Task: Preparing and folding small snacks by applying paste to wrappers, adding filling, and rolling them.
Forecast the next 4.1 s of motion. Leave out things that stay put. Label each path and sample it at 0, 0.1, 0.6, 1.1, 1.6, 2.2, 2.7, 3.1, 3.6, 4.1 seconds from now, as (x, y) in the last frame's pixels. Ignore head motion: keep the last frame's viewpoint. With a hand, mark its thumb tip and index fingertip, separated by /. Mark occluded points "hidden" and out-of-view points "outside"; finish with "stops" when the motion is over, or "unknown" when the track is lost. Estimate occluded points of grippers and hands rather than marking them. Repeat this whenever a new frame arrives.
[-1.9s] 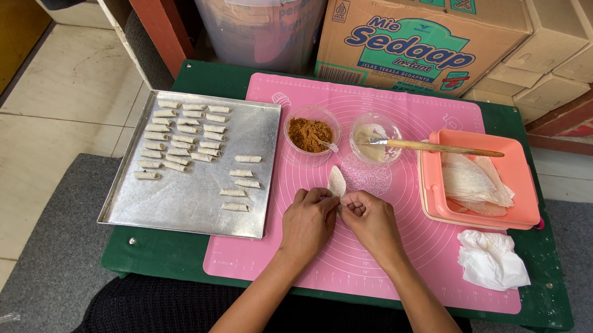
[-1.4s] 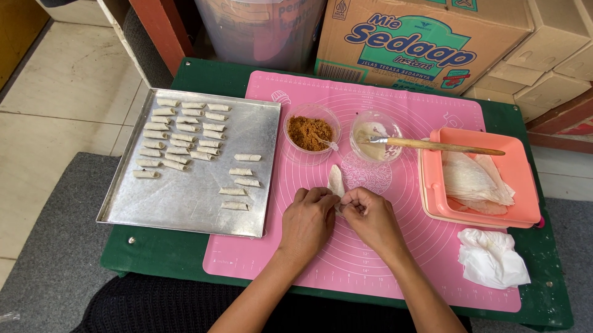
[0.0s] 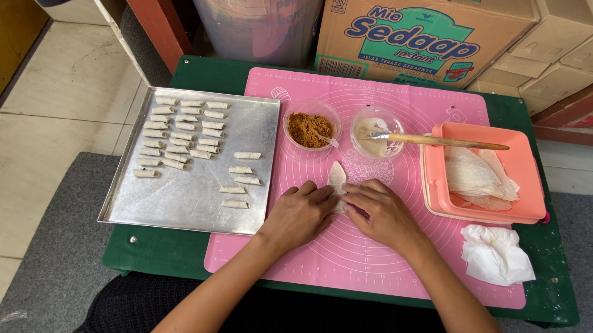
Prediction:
left hand: (329, 215)/(333, 203) (326, 210)/(331, 202) (334, 213)/(334, 204) (331, 206)/(332, 201) (331, 199)/(328, 198) (332, 204)/(332, 199) (330, 200)/(331, 198) (329, 194)/(330, 193) stops

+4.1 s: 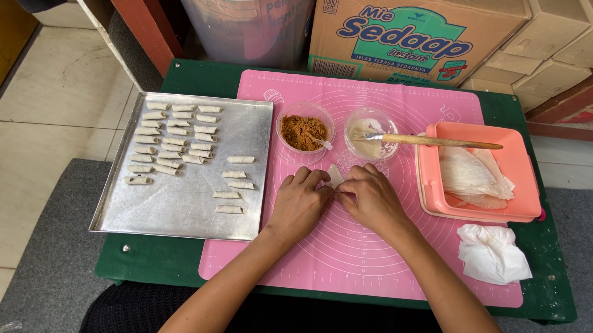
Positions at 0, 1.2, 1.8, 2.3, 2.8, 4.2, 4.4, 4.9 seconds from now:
left hand: (327, 195)/(327, 194) (323, 191)/(325, 190) (324, 191)/(325, 192) (325, 193)/(328, 192) (326, 192)/(327, 190) (329, 185)/(328, 187) (328, 184)/(328, 185) (324, 180)/(330, 183)

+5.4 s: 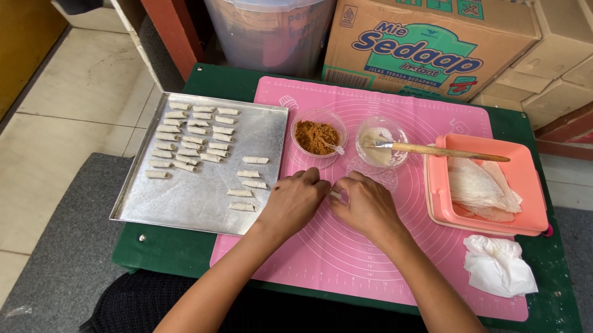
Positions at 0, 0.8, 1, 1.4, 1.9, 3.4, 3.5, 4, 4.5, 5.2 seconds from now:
thin white pastry wrapper: (335, 194) (253, 164) stops
thin white pastry wrapper: hidden hidden hidden hidden (475, 180) (351, 215) (343, 208) (342, 200) (344, 210) (336, 210)
left hand: (320, 192)/(321, 193) (235, 168)/(245, 163) (243, 166)/(252, 160) (339, 192)/(337, 185) (443, 188)/(447, 193) (344, 195)/(347, 193) (332, 186)/(337, 185) (319, 211)/(325, 204) (324, 209)/(320, 203) (321, 202)/(335, 198)
right hand: (332, 201)/(336, 197) (266, 167)/(266, 171) (271, 176)/(272, 175) (354, 196)/(358, 189) (479, 196)/(469, 191) (364, 227)/(361, 220) (352, 221)/(350, 218) (356, 213)/(353, 218) (364, 202)/(364, 193) (355, 214)/(359, 217)

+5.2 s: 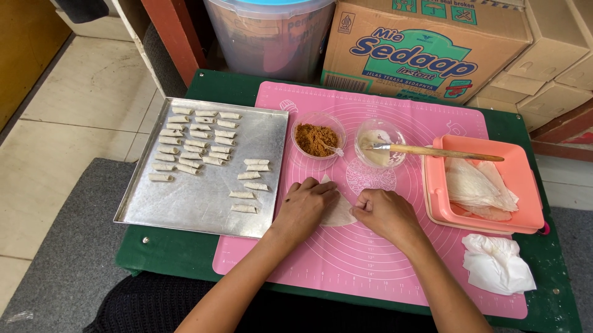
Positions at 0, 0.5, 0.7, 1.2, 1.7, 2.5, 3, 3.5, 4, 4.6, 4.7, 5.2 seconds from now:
small clear plastic spoon: (335, 150) (335, 150) (333, 146) (318, 140) (315, 146) (339, 156) (349, 205) (346, 211) (346, 214) (355, 191) (353, 171) (327, 146)
left hand: (322, 201)/(336, 198) (322, 191)/(331, 185) (301, 164)/(301, 147) (297, 148)/(294, 138) (296, 150)/(294, 137) (304, 173)/(308, 165) (321, 222)/(321, 211) (322, 223)/(320, 210) (322, 224)/(320, 212) (321, 221)/(322, 211) (321, 218)/(322, 207) (315, 185)/(315, 169)
right hand: (356, 213)/(359, 216) (338, 161)/(345, 152) (340, 152)/(342, 153) (325, 144)/(325, 147) (323, 146)/(317, 150) (361, 158)/(358, 165) (369, 208)/(363, 211) (368, 214)/(364, 215) (370, 219)/(366, 217) (378, 197)/(372, 200) (375, 179)/(369, 184) (326, 151)/(335, 158)

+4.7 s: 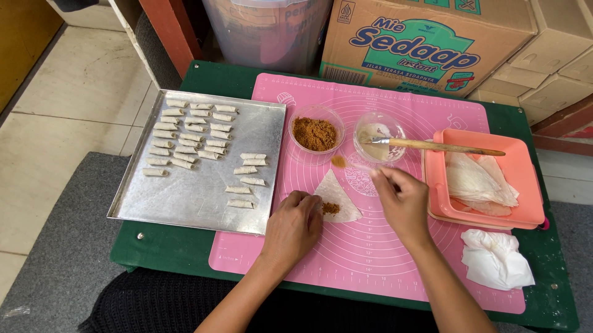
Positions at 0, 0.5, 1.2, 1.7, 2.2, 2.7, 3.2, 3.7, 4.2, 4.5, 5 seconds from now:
small clear plastic spoon: (350, 165) (324, 140) stops
wooden-handled brush: (435, 146) (435, 146) (438, 146) (440, 127) (444, 152) (406, 161) (411, 155) stops
left hand: (318, 213)/(319, 202) (311, 179)/(312, 163) (346, 166)/(362, 152) (343, 169)/(360, 156) (314, 193)/(325, 180) (304, 209)/(311, 202) stops
right hand: (373, 173)/(367, 178) (323, 144)/(332, 151) (482, 137)/(487, 134) (449, 121)/(450, 119) (473, 139)/(464, 143) (423, 149)/(420, 150) (429, 143)/(425, 146) stops

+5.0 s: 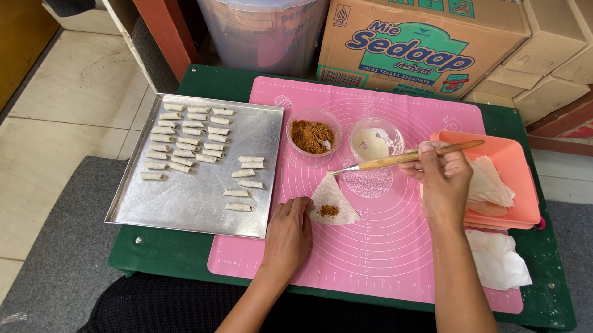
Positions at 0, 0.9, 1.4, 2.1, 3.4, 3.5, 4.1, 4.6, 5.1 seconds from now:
wooden-handled brush: (408, 157) (436, 145) stops
left hand: (303, 210)/(309, 205) (302, 213)/(306, 200) (303, 217)/(305, 207) (306, 214)/(298, 216) (325, 214)/(321, 213) (324, 212)/(321, 211) (326, 213)/(328, 209) stops
right hand: (424, 145)/(423, 146) (459, 137)/(456, 136) (507, 165)/(532, 159) (341, 230)/(340, 220) (347, 221)/(342, 218) (346, 221)/(343, 217) (353, 217)/(351, 208) (354, 217)/(359, 216) (338, 214)/(340, 207)

